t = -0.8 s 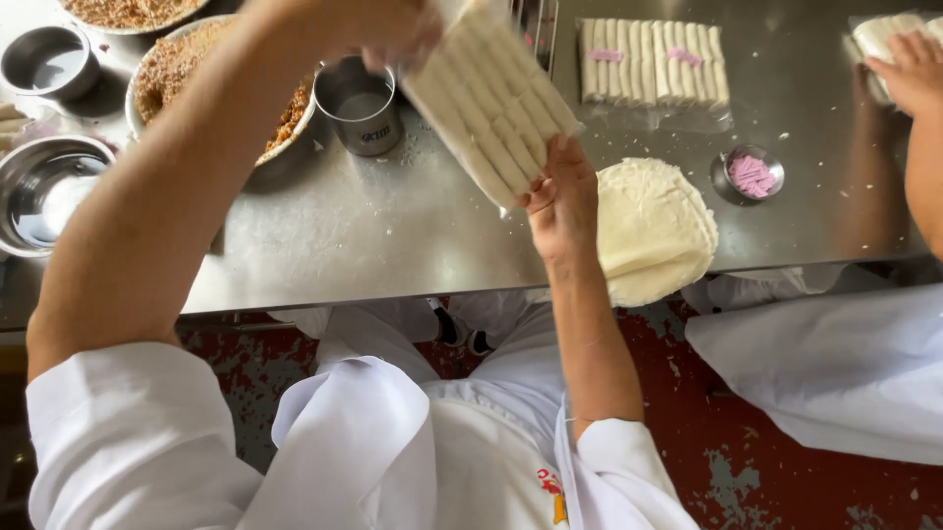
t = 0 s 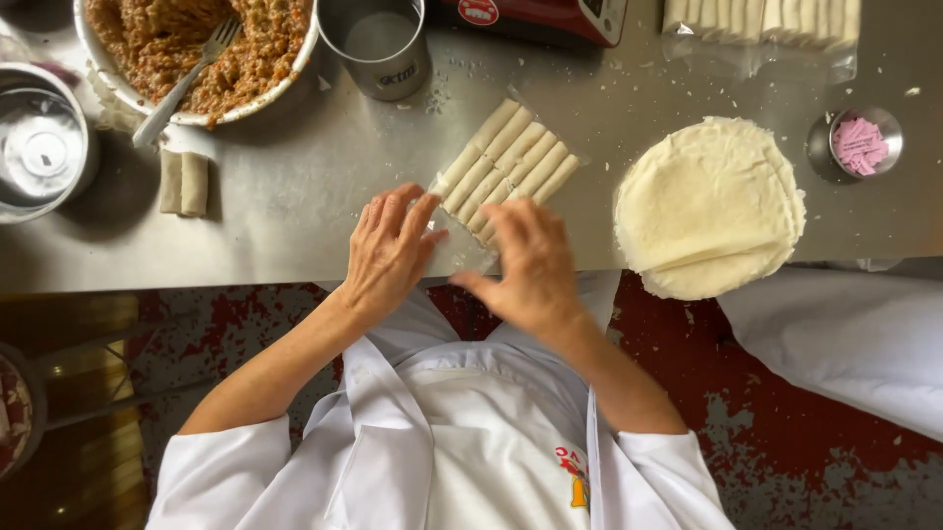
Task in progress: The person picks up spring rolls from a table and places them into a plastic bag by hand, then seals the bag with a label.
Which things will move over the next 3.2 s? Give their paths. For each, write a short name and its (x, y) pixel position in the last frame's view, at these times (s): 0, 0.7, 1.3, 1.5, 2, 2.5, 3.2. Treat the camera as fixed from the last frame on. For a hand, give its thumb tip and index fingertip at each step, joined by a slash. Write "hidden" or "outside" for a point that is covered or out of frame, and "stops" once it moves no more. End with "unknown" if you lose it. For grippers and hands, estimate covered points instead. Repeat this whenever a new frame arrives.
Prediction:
clear plastic bag of spring rolls: (505, 174) (505, 172) (526, 169) (529, 166) (522, 167) stops
left hand: (432, 224)/(429, 209) (416, 60)/(383, 65) (515, 204)/(528, 165) (518, 207)/(525, 163) (517, 194)/(527, 159) (519, 193)/(528, 153) (537, 187)/(523, 135)
right hand: (455, 267)/(487, 203) (479, 237)/(476, 242) (478, 230)/(473, 235) (480, 228)/(472, 230) (555, 136)/(542, 119) stops

